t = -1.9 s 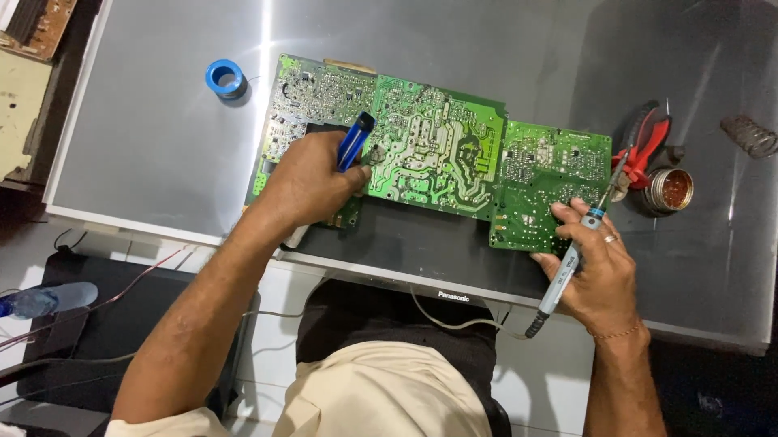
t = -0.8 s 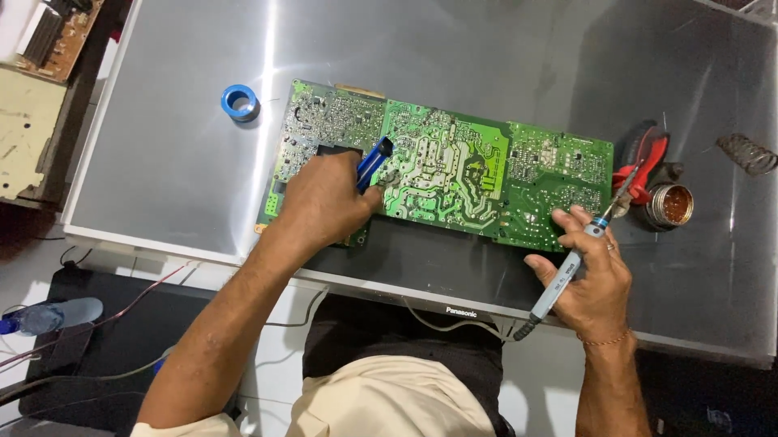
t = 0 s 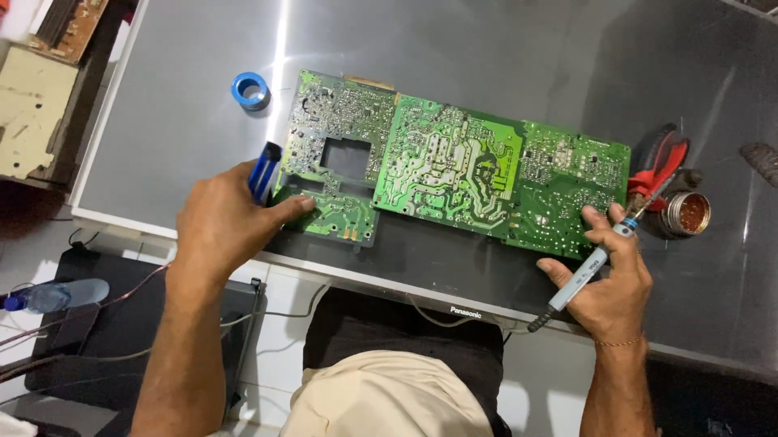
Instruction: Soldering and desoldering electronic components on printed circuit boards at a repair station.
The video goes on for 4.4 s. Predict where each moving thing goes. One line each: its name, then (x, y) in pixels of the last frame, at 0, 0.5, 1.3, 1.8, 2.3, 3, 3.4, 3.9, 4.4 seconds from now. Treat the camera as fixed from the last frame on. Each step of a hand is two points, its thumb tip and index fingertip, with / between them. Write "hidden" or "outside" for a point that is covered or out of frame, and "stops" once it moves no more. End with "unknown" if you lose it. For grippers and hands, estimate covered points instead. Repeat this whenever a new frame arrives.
blue and silver desoldering pump: (261, 180) (270, 175) (430, 186) (432, 181) (433, 166) (394, 51) (402, 64) stops
light blue soldering iron: (603, 252) (600, 256) (585, 249) (581, 253) (642, 239) (578, 158) (579, 169) (565, 176) (561, 176)
left hand: (312, 199)/(265, 205) (315, 200)/(273, 196) (440, 228)/(436, 167) (433, 224)/(438, 161) (436, 215)/(439, 147) (379, 11)/(403, 32) (426, 51)/(417, 39) (426, 61)/(416, 42) (427, 63)/(417, 42)
right hand: (543, 262)/(587, 237) (551, 259)/(588, 239) (548, 259)/(569, 230) (544, 264)/(565, 237) (701, 256)/(627, 207) (582, 124)/(559, 145) (570, 149)/(566, 153) (550, 157)/(550, 166) (543, 157)/(545, 166)

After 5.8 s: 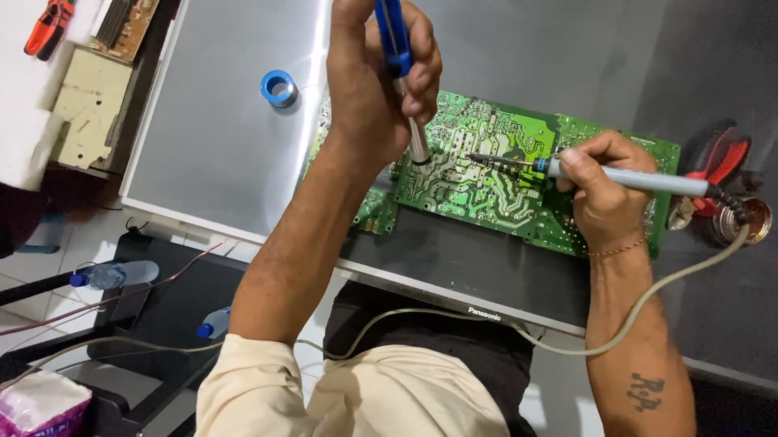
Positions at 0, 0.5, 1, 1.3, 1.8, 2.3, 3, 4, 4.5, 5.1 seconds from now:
blue and silver desoldering pump: (400, 70) (423, 71) (428, 41) (421, 32) (417, 65) (425, 71) (426, 71) (420, 64) (417, 61) (415, 59)
left hand: outside/(420, 53) outside/(449, 58) (433, 0)/(452, 12) (437, 11)/(443, 12) (443, 46)/(434, 32) (450, 56)/(443, 35) (453, 62)/(440, 56) (441, 51)/(436, 48) (438, 50)/(435, 44) (439, 46)/(434, 33)

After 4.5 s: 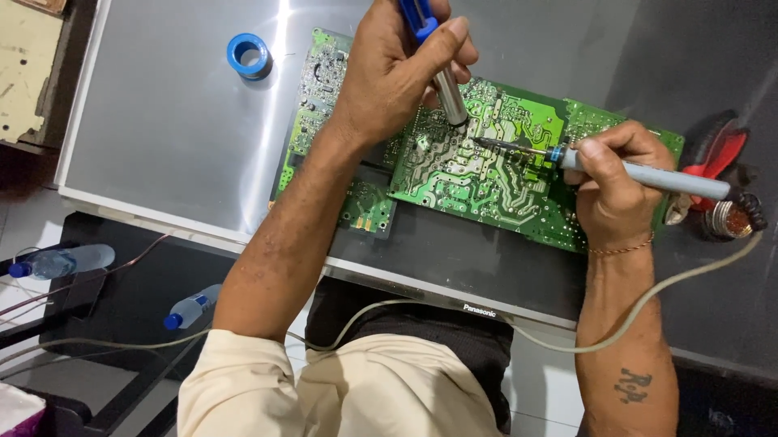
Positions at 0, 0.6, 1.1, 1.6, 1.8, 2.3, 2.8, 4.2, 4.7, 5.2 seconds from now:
blue and silver desoldering pump: (428, 39) (427, 37) (401, 12) (447, 17) (444, 2) (447, 35) (448, 34) hidden hidden hidden
left hand: (455, 27)/(450, 19) (457, 21)/(451, 5) outside/(424, 5) outside outside (475, 13)/outside (480, 20)/outside unknown

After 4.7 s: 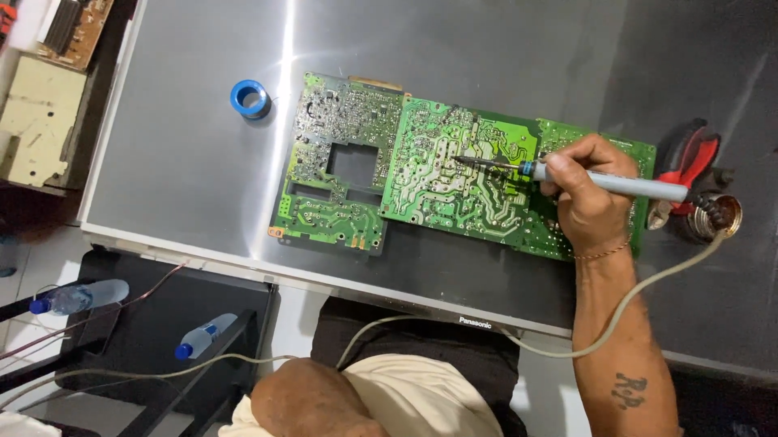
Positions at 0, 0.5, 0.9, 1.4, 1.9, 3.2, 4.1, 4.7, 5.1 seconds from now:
blue and silver desoldering pump: hidden hidden (411, 37) (410, 60) (403, 60) (404, 58) (361, 53) (428, 65) (426, 39)

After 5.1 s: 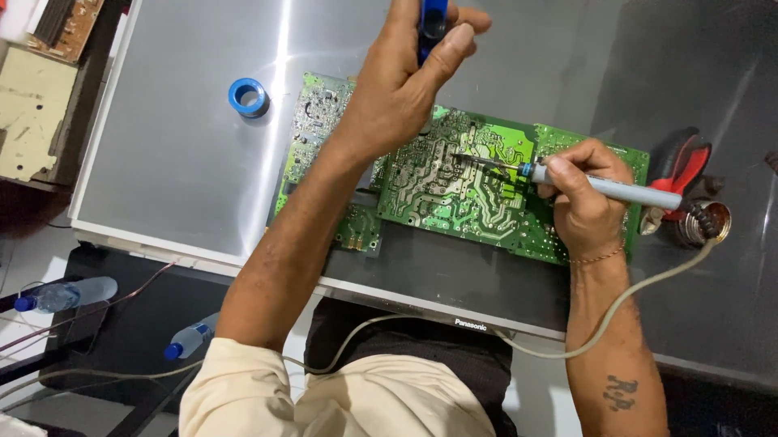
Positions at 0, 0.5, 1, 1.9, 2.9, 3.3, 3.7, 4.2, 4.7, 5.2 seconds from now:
blue and silver desoldering pump: (429, 44) (438, 72) (419, 61) (446, 81) (424, 75) (421, 72) (423, 73) (445, 90) (424, 73) (403, 56)
left hand: (463, 36)/(464, 3) (460, 95)/(433, 107) (444, 91)/(434, 93) (473, 109)/(462, 115) (454, 68)/(446, 36) (446, 65)/(443, 35) (446, 64)/(443, 22) (471, 96)/(477, 54) (446, 67)/(444, 34) (420, 46)/(419, 49)

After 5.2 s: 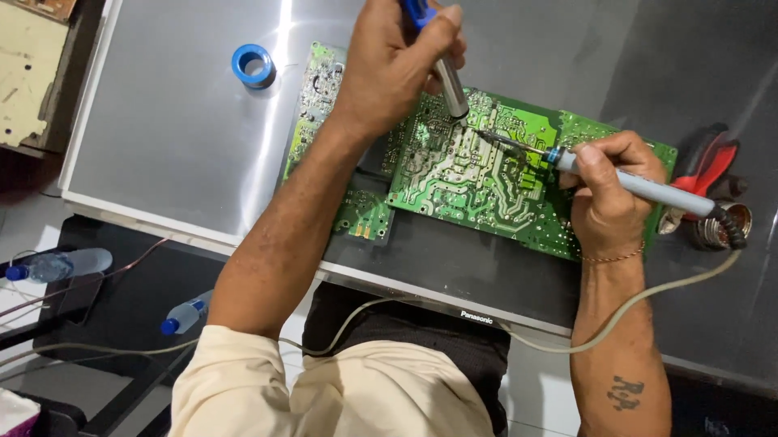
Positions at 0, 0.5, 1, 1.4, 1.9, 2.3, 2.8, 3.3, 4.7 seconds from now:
blue and silver desoldering pump: (428, 24) (432, 27) (406, 28) (408, 38) (465, 47) stops
left hand: (449, 13)/(446, 17) (450, 17)/(454, 33) outside outside/(433, 32) outside/(489, 8) (484, 24)/(492, 18) (491, 41)/outside (493, 39)/(497, 3) (486, 29)/(491, 37)

